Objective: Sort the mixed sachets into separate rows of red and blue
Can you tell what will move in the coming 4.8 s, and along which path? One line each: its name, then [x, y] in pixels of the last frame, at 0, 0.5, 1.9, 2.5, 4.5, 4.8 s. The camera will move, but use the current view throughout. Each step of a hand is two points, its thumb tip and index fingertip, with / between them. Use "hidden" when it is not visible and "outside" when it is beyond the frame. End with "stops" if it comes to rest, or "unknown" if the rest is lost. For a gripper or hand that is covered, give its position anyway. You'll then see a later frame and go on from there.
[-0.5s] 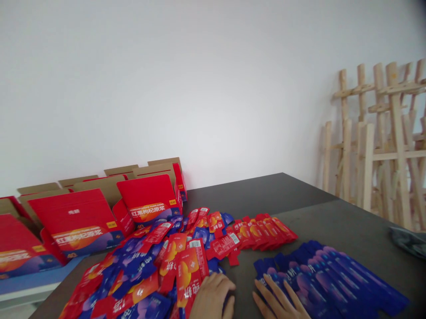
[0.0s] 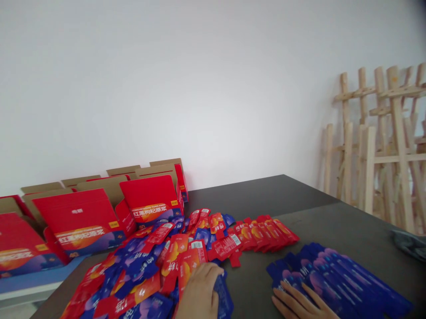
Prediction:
red sachet: [227, 246] [227, 246] [227, 295] [246, 247] [249, 234] [251, 238]
left hand: [208, 298]/[226, 275] [203, 289]/[218, 262] [220, 268]/[219, 279] [218, 268]/[217, 257] [221, 280]/[223, 269] [220, 279]/[223, 269]

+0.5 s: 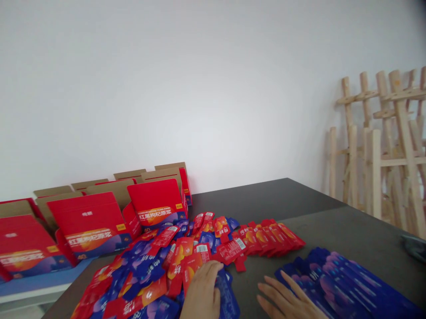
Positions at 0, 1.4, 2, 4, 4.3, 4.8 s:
red sachet: [231, 251] [233, 298] [251, 250] [254, 237] [256, 242] [256, 242]
red sachet: hidden [236, 252] [236, 252] [236, 252] [236, 247] [245, 263]
left hand: [208, 293]/[223, 266] [226, 272]/[225, 283] [223, 272]/[222, 260] [226, 285]/[228, 274] [225, 283]/[228, 274] [226, 278]/[221, 255]

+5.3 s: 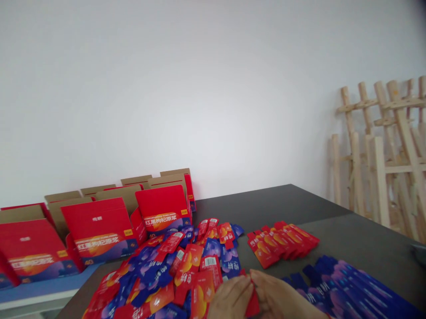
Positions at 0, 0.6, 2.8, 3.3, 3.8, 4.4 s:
red sachet: [251, 298] [239, 293] [252, 251] hidden hidden hidden
red sachet: [226, 235] [226, 235] [226, 235] [226, 235] [230, 249] [236, 276]
left hand: [249, 304]/[256, 285] [233, 279]/[222, 262] unknown

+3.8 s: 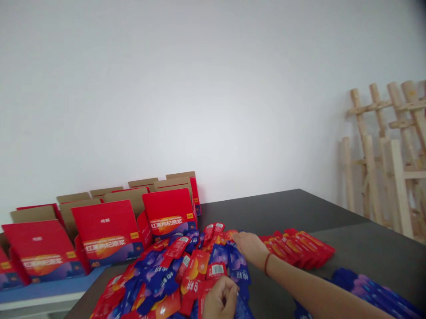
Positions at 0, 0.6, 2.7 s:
red sachet: [238, 256] [246, 286] [262, 259]
left hand: [233, 285]/[235, 294] [251, 303]/[255, 298] [258, 302]/[259, 318]

